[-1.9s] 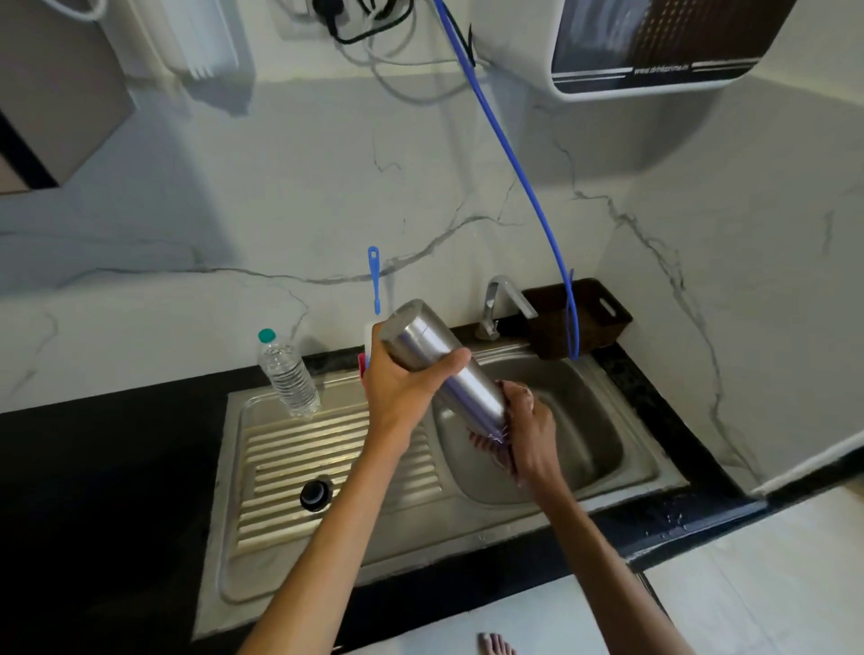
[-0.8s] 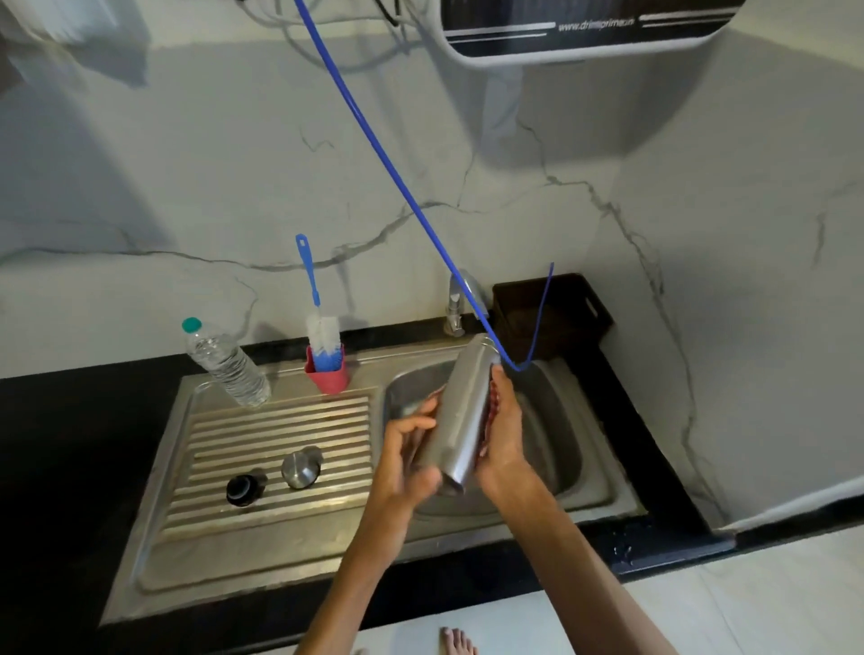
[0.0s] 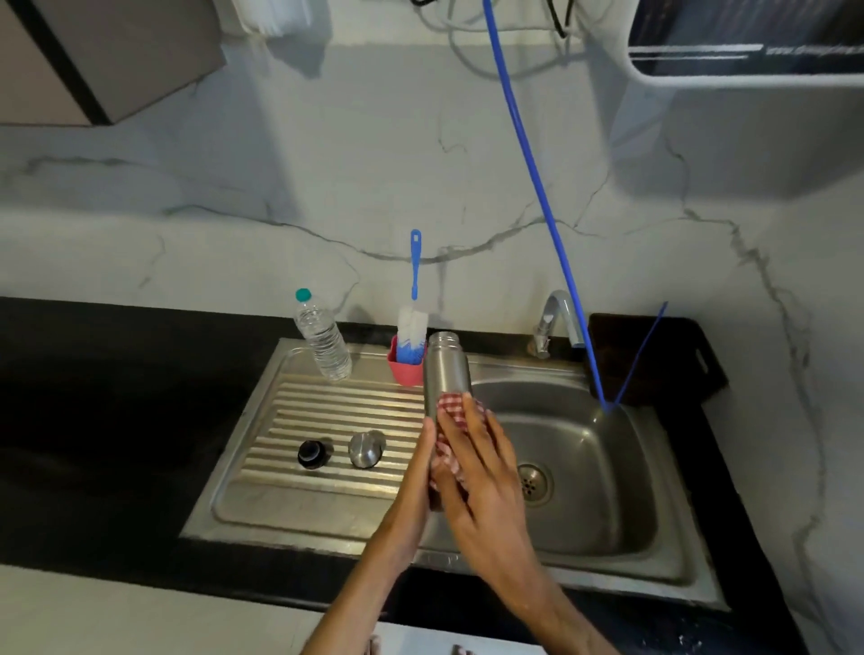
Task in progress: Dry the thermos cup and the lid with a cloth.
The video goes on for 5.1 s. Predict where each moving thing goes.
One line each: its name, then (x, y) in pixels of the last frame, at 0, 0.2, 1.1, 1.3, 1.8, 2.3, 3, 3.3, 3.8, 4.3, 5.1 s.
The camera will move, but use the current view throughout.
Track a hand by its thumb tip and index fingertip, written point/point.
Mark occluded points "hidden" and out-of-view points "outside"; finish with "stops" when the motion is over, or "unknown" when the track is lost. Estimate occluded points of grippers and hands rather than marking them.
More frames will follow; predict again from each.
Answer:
stainless steel thermos: (448, 392) (433, 384) (460, 441) (466, 441) (475, 430) (467, 408) (431, 414) (484, 455) (510, 475) (477, 448) (451, 419)
red checkered cloth: (454, 432) (444, 427) (458, 419) (475, 389) (477, 419) (470, 435) (481, 491) (503, 450) (526, 417) (652, 477) (665, 363)
left hand: (438, 417)/(458, 416) (420, 401)/(455, 408) (463, 422)/(473, 415) (454, 417)/(480, 417) (476, 397)/(499, 401) (471, 400)/(471, 407) (416, 389)/(429, 398) (508, 433)/(479, 422) (550, 477)/(504, 429) (509, 437)/(476, 423) (478, 406)/(444, 399)
right hand: (444, 460)/(451, 410) (429, 473)/(437, 414) (464, 431)/(478, 379) (473, 399)/(500, 354) (488, 406)/(501, 370) (476, 468)/(508, 415) (501, 474)/(479, 472) (514, 430)/(491, 443) (541, 387)/(510, 401) (666, 473)/(674, 464) (634, 350)/(616, 352)

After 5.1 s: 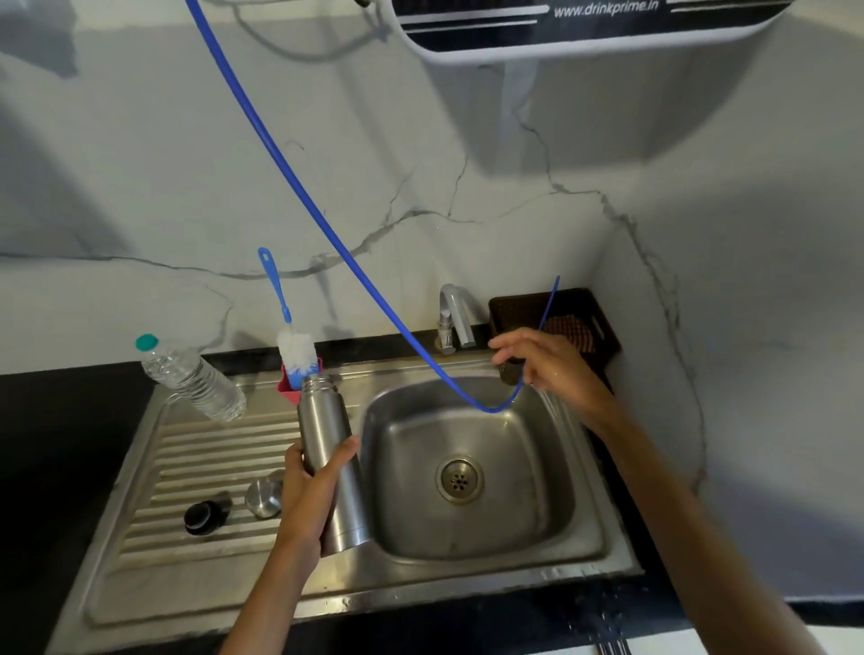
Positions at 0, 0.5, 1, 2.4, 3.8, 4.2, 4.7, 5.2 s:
stainless steel thermos: (332, 462) (348, 464) (293, 487) (19, 578) (56, 518) (96, 581) (112, 584) (108, 576)
thin blue hose: (331, 236) (288, 262) (440, 280) (269, 469) stops
left hand: (358, 443)/(325, 437) (371, 448)/(342, 441) (310, 471)/(284, 465) (25, 568)/(9, 546) (51, 556)/(55, 490) (83, 623)/(102, 553) (117, 612)/(111, 555) (125, 606)/(100, 546)
right hand: (510, 350)/(494, 354) (440, 402)/(437, 397) (516, 347)/(498, 334) (230, 478)/(243, 454) (203, 432)/(224, 417) (208, 418)/(243, 395) (149, 411)/(225, 353) (155, 403)/(178, 372)

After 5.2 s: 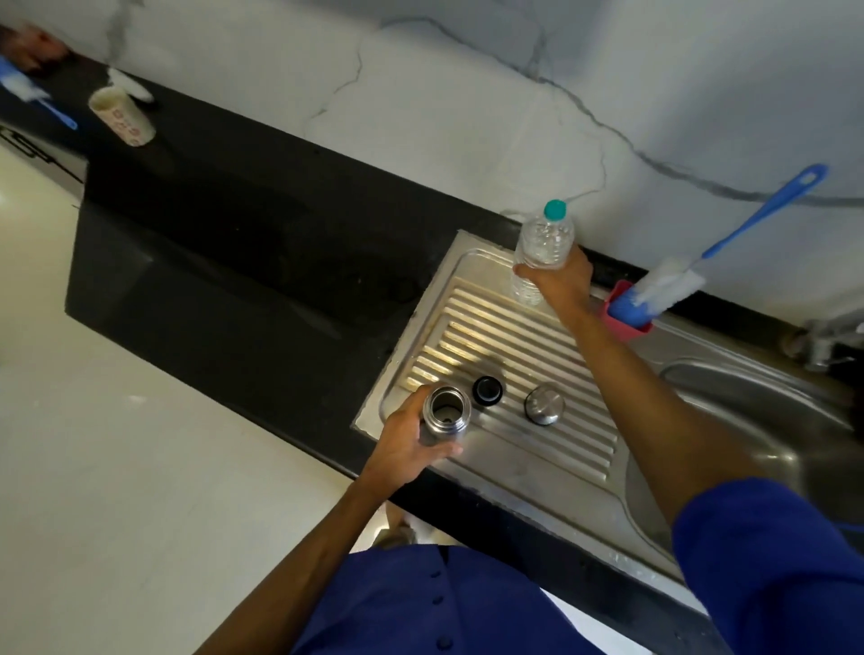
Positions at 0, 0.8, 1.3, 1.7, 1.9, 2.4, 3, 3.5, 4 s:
clear plastic water bottle: (543, 253) (571, 279) (552, 253) stops
teal bottle cap: (555, 211) (597, 219) (571, 208) stops
left hand: (465, 455)/(451, 389) (428, 324)/(433, 320) (386, 345)/(393, 332) (395, 329)/(405, 319) (396, 323)/(408, 318) (636, 434)/(637, 424) (706, 451)/(715, 445) (699, 466)/(672, 453) (639, 458)/(634, 456)
right hand: (517, 272)/(542, 247) (538, 291)/(573, 270) (521, 264)/(561, 245) (529, 286)/(578, 256) (554, 317)/(576, 304) (716, 484)/(714, 466) outside outside outside

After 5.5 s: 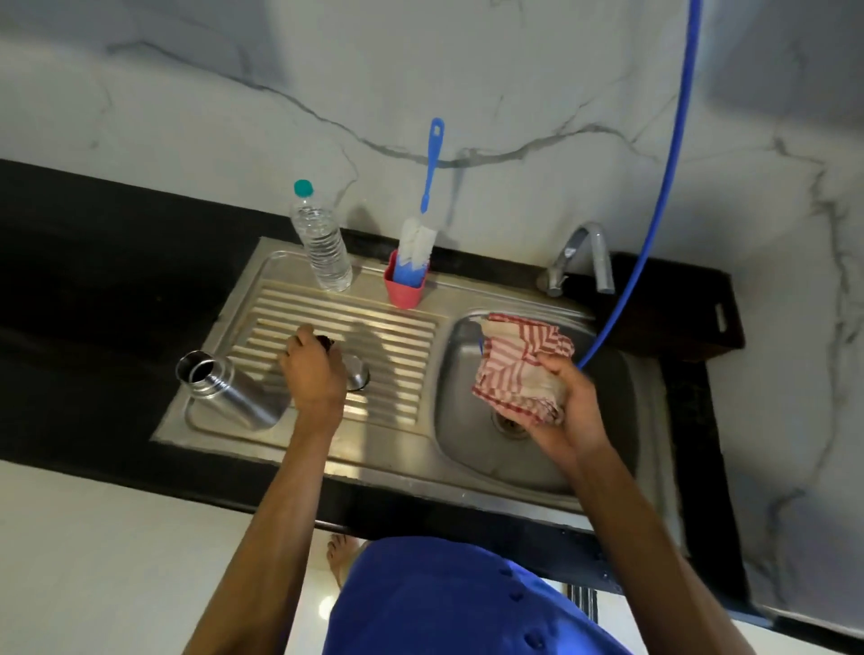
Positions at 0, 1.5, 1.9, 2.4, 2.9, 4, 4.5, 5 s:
red checkered cloth: (522, 369) (513, 347) (505, 362) (498, 395) (465, 378) (492, 375) (489, 362) (515, 354)
black thermos stopper: (321, 346) (522, 388) (512, 391) (500, 396) (435, 403) hidden (340, 422) (340, 422)
steel thermos cup lid: (354, 373) (354, 373) (354, 373) (354, 373) (354, 373) (358, 372) (468, 328) (456, 348)
left hand: (331, 347)/(307, 335) (534, 387)/(526, 371) (510, 377)/(519, 371) (515, 419)/(496, 369) (445, 412)/(421, 407) (372, 376)/(351, 360) (482, 334)/(471, 314) (432, 329)/(460, 342)
right hand: (534, 364)/(508, 355) (553, 350)/(535, 337) (535, 370)/(534, 345) (521, 368)/(486, 394) (489, 364)/(468, 364) (529, 348)/(493, 352) (490, 358)/(483, 346) (555, 343)/(524, 343)

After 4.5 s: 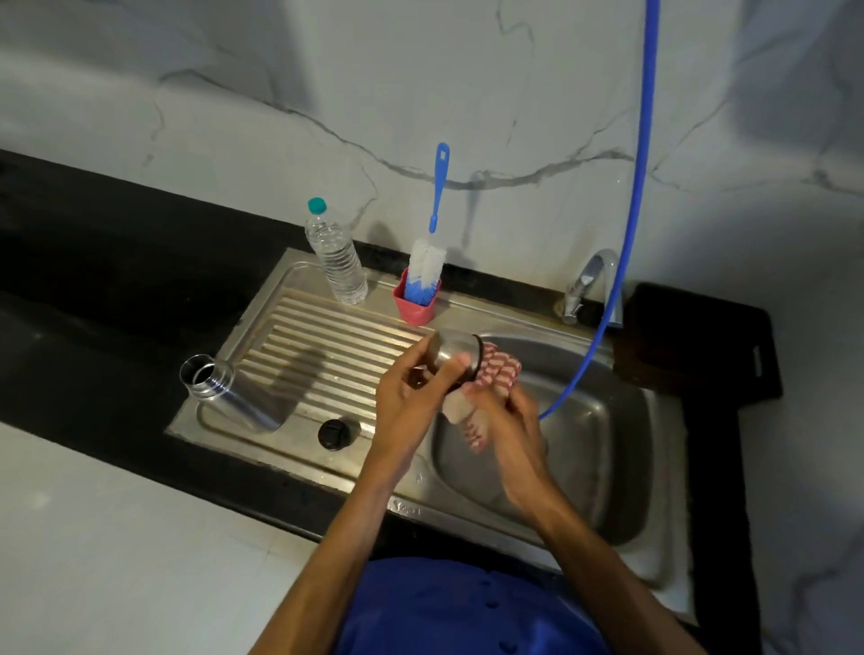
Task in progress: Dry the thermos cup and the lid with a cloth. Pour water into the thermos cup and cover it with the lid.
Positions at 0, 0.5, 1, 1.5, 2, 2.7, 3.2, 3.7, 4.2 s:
red checkered cloth: (486, 389) (514, 382) (524, 364) (507, 386) (515, 433) (695, 337) (694, 348) stops
steel thermos cup lid: (455, 354) (445, 374) (501, 377) (474, 377) (426, 372) (384, 390) (386, 378) stops
left hand: (463, 363)/(457, 341) (414, 353)/(445, 368) (519, 388)/(506, 360) (515, 386)/(486, 348) (463, 386)/(422, 343) (406, 407)/(368, 382) (413, 403)/(368, 380) (248, 502)/(246, 512) (241, 432)/(219, 371)
right hand: (470, 388)/(465, 375) (537, 379)/(509, 376) (535, 376)/(516, 361) (534, 380)/(500, 372) (564, 414)/(531, 414) (741, 352)/(758, 361) (592, 487)/(582, 489) (366, 460)/(359, 460) (275, 313)/(326, 275)

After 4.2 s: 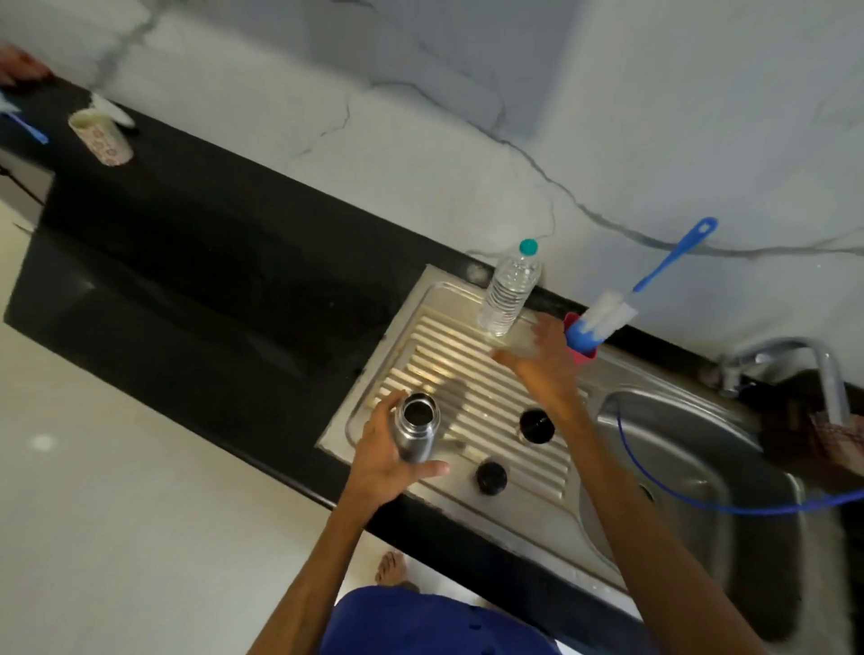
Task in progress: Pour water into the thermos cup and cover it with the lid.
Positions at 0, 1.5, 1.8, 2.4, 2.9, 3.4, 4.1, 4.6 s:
stainless steel thermos: (416, 428) (413, 416) (421, 389) (619, 421) outside outside outside outside
clear plastic water bottle: (509, 290) (510, 285) (538, 301) (718, 491) outside outside outside outside
left hand: (447, 474)/(409, 399) (439, 443)/(419, 396) (452, 410)/(421, 372) (639, 458)/(634, 401) outside outside outside outside
right hand: (488, 354)/(530, 319) (487, 288)/(517, 274) (519, 297)/(547, 282) (706, 497)/(721, 466) outside outside outside outside

